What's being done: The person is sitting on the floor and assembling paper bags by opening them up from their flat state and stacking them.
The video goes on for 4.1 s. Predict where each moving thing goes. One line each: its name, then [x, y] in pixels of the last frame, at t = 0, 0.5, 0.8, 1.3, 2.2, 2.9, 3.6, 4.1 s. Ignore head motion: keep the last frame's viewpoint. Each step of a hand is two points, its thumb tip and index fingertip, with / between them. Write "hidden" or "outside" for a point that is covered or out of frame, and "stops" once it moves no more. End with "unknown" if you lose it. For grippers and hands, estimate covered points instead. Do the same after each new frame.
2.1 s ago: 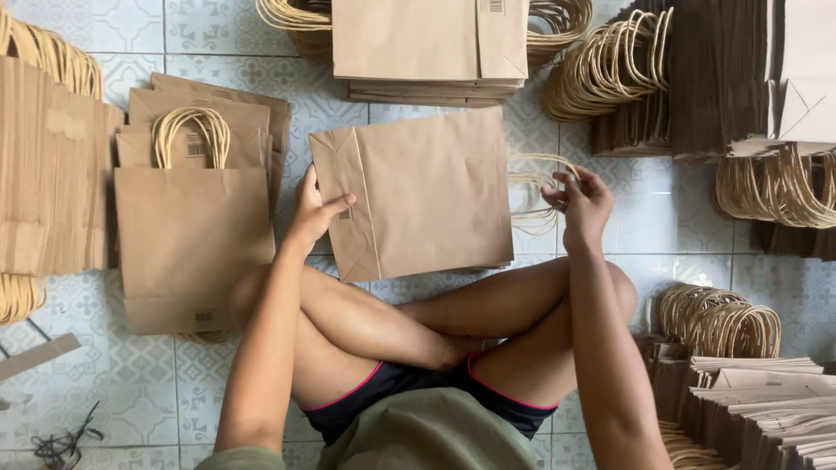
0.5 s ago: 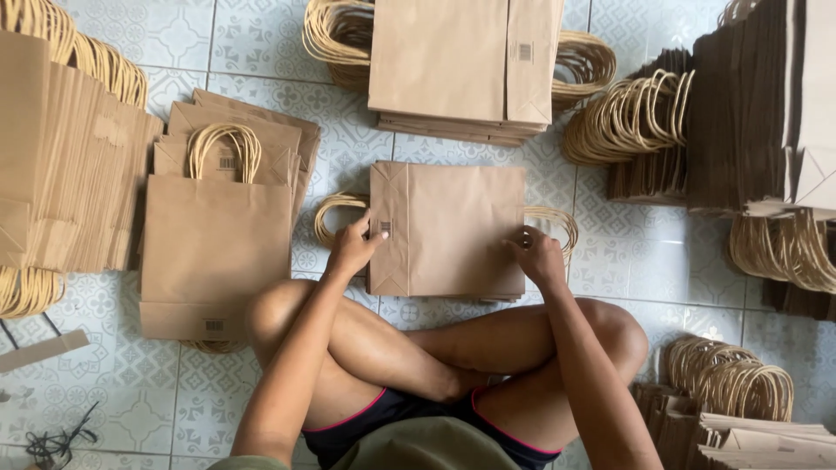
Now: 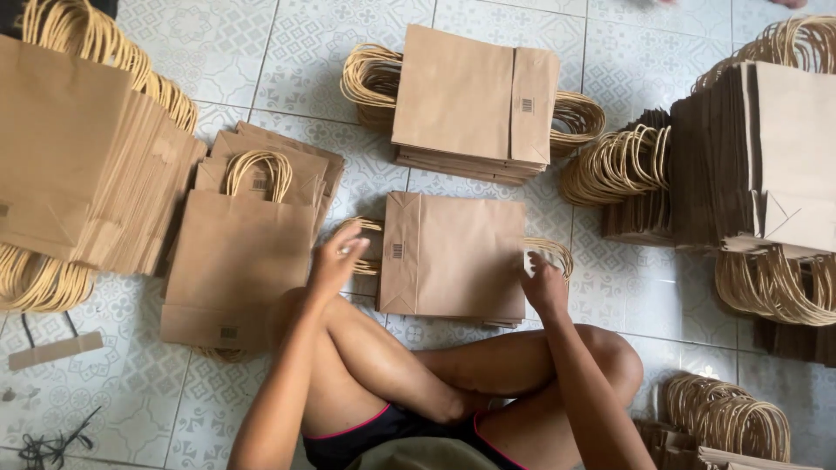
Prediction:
brown paper bag with handles: [239, 270] [239, 270] [237, 254] [233, 254] [415, 265] [490, 259] [491, 255] [469, 273]
left hand: [365, 240]/[358, 223] [238, 326]/[227, 336] [221, 313]/[216, 323] [246, 329]/[227, 333] [370, 299]/[374, 283] [413, 314]/[407, 329] [426, 314]/[423, 329] [403, 339]/[416, 322]
right hand: [519, 270]/[530, 255] [339, 231]/[338, 211] [304, 227]/[307, 195] [299, 214]/[303, 198] [547, 250]/[561, 228] [557, 314]/[581, 269] [495, 341]/[481, 346] [540, 354]/[512, 341]

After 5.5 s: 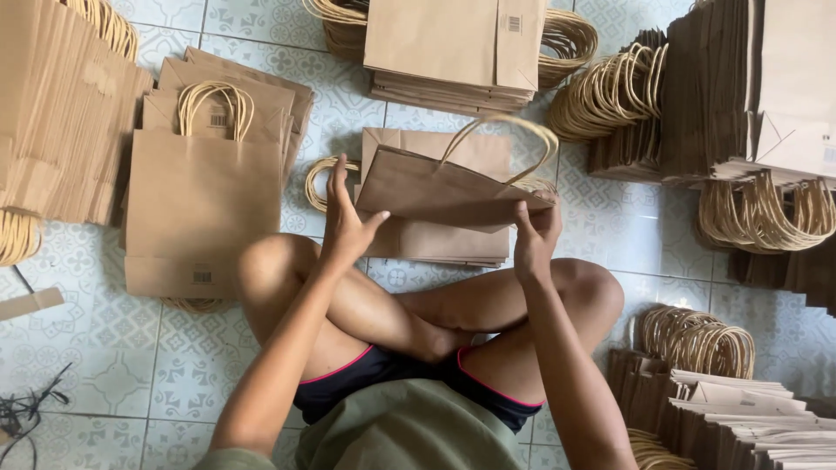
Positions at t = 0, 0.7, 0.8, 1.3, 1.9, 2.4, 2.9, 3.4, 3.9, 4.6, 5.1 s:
brown paper bag with handles: [451, 193] [448, 204] [444, 213] [444, 228] [459, 226] [458, 235] [476, 207] [470, 187] [472, 186] [469, 207] [481, 180]
left hand: [387, 213]/[342, 157] [410, 211]/[409, 208] [414, 218]/[407, 219] [409, 264]/[437, 244] [420, 296]/[442, 278] [428, 326]/[436, 312] [417, 270]/[448, 236] [408, 210]/[387, 175] [393, 204]/[372, 184] [386, 224]/[388, 204] [391, 219]/[343, 187]
right hand: [518, 201]/[524, 200] [507, 201]/[512, 183] [491, 221]/[498, 198] [475, 196]/[476, 195] [510, 174]/[509, 154] [521, 163]/[520, 145] [496, 183]/[513, 148] [565, 225]/[569, 205] [488, 218]/[514, 187] [512, 229]/[523, 203] [526, 210]/[532, 207]

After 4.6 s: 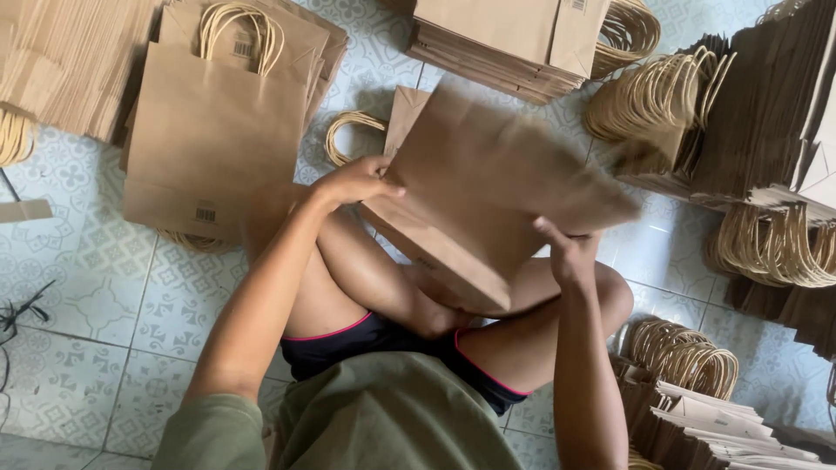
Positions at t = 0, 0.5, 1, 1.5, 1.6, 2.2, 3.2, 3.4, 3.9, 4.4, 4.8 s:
brown paper bag with handles: [490, 189] [507, 163] [486, 159] [461, 153] [463, 149] [464, 170] [472, 162] stops
brown paper bag with handles: [214, 144] [214, 144] [214, 144] [214, 144] [214, 144] [214, 144] [214, 144] [214, 144] [192, 148] [156, 141] [338, 134]
left hand: [409, 195]/[412, 173] [419, 191]/[367, 147] [345, 138]/[346, 133] [384, 143]/[360, 88] [392, 139]/[376, 87] [411, 157]/[385, 141] [194, 172]/[194, 157] [182, 239]/[177, 242] [176, 230]/[180, 239] [168, 238]/[140, 239] [264, 162]/[165, 150]
right hand: [540, 221]/[556, 196] [555, 203]/[559, 201] [521, 220]/[541, 212] [637, 187]/[638, 178] [629, 180]/[629, 171] [529, 199]/[557, 177] [409, 120]/[410, 108] [287, 113]/[279, 82] [270, 111]/[261, 76] [256, 98]/[264, 91] [457, 156]/[481, 138]

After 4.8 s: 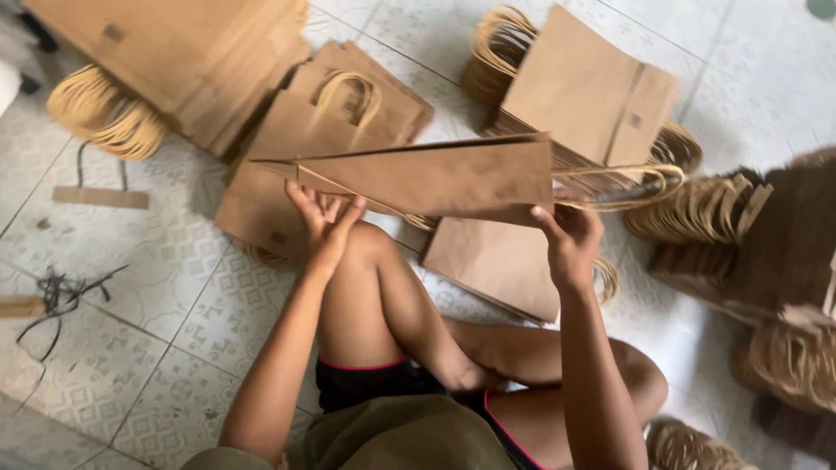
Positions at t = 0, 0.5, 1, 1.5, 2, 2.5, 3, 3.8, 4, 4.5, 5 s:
brown paper bag with handles: [425, 180] [549, 249] [549, 262] [543, 300] [539, 303] [544, 304] [544, 248] [524, 237] [531, 227] [533, 238] [537, 238]
left hand: [369, 188]/[291, 166] [503, 239]/[460, 189] [550, 266]/[567, 238] [557, 299]/[556, 298] [496, 327]/[541, 324] [533, 317]/[555, 306] [528, 228]/[486, 189] [471, 244]/[454, 212] [474, 245]/[462, 211] [483, 263]/[478, 208] [473, 284]/[477, 211]
right hand: [528, 211]/[549, 200] [638, 278]/[642, 280] [629, 287]/[639, 284] [591, 308]/[602, 307] [651, 279]/[657, 297] [613, 283]/[628, 287] [638, 307]/[648, 287] [538, 289]/[549, 283] [549, 285]/[564, 274] [601, 295]/[578, 283] [584, 294]/[573, 297]

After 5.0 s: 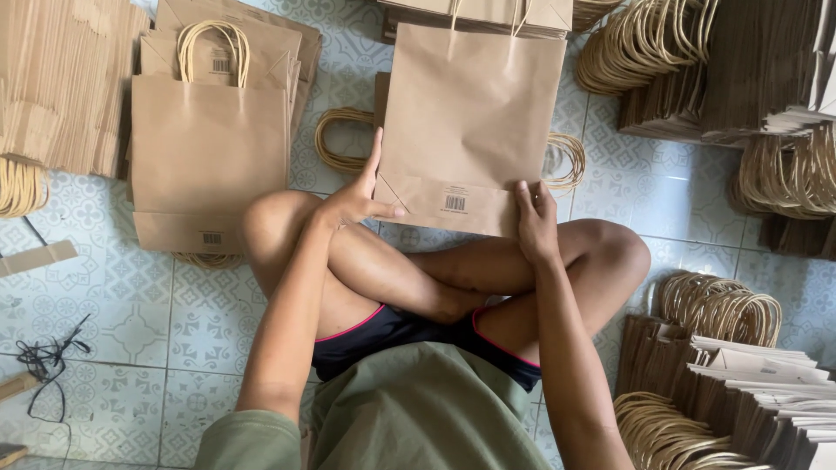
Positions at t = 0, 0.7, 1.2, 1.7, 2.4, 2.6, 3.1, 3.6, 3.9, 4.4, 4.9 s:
brown paper bag with handles: [470, 131] [485, 165] [453, 120] [452, 123] [455, 135] [453, 134] [474, 197] stops
brown paper bag with handles: [210, 164] [210, 164] [210, 164] [210, 164] [210, 164] [210, 164] [210, 164] [210, 164] [210, 164] [208, 177] [167, 132]
left hand: [399, 212]/[377, 128] [399, 195]/[400, 129] [371, 114]/[343, 67] [374, 112]/[356, 71] [389, 136]/[380, 124] [389, 137]/[377, 122] [245, 170]/[243, 150] [185, 262]/[193, 262] [186, 251]/[198, 253] [174, 252]/[174, 266] [142, 242]/[109, 241]
right hand: [526, 182]/[517, 188] [560, 152]/[572, 152] [580, 128]/[579, 125] [565, 147]/[625, 119] [520, 159]/[538, 136] [513, 157]/[536, 132] [419, 121]/[423, 105] [249, 132]/[238, 80] [254, 127]/[233, 89] [256, 137]/[236, 101] [250, 92]/[252, 79]

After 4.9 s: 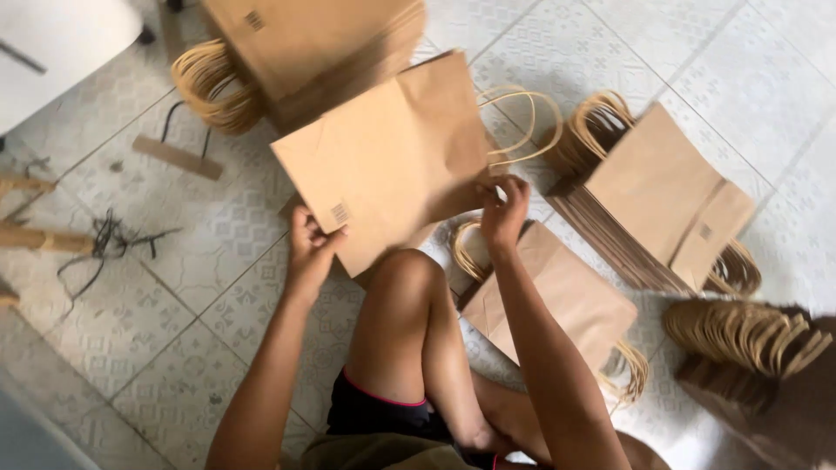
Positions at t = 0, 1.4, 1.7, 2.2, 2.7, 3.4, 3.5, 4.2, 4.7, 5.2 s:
brown paper bag with handles: [385, 163] [600, 274] [592, 267] [591, 272] [593, 275] [583, 281] [582, 281] [605, 314] [609, 344] [597, 356]
left hand: [346, 231]/[321, 213] [537, 290]/[531, 285] [537, 286]/[528, 276] [566, 309]/[533, 276] [559, 316]/[543, 299] [552, 277]/[520, 278] [548, 286]/[522, 279] [517, 312]/[523, 275] [638, 337]/[672, 315] [609, 343]/[603, 339]
right hand: [478, 188]/[489, 184] [569, 331]/[554, 331] [612, 363]/[604, 374] [601, 364]/[615, 366] [603, 359]/[614, 358] [657, 360]/[613, 355] [624, 352]/[612, 350] [693, 367]/[706, 369] [664, 379]/[688, 378] [675, 403]/[675, 382]

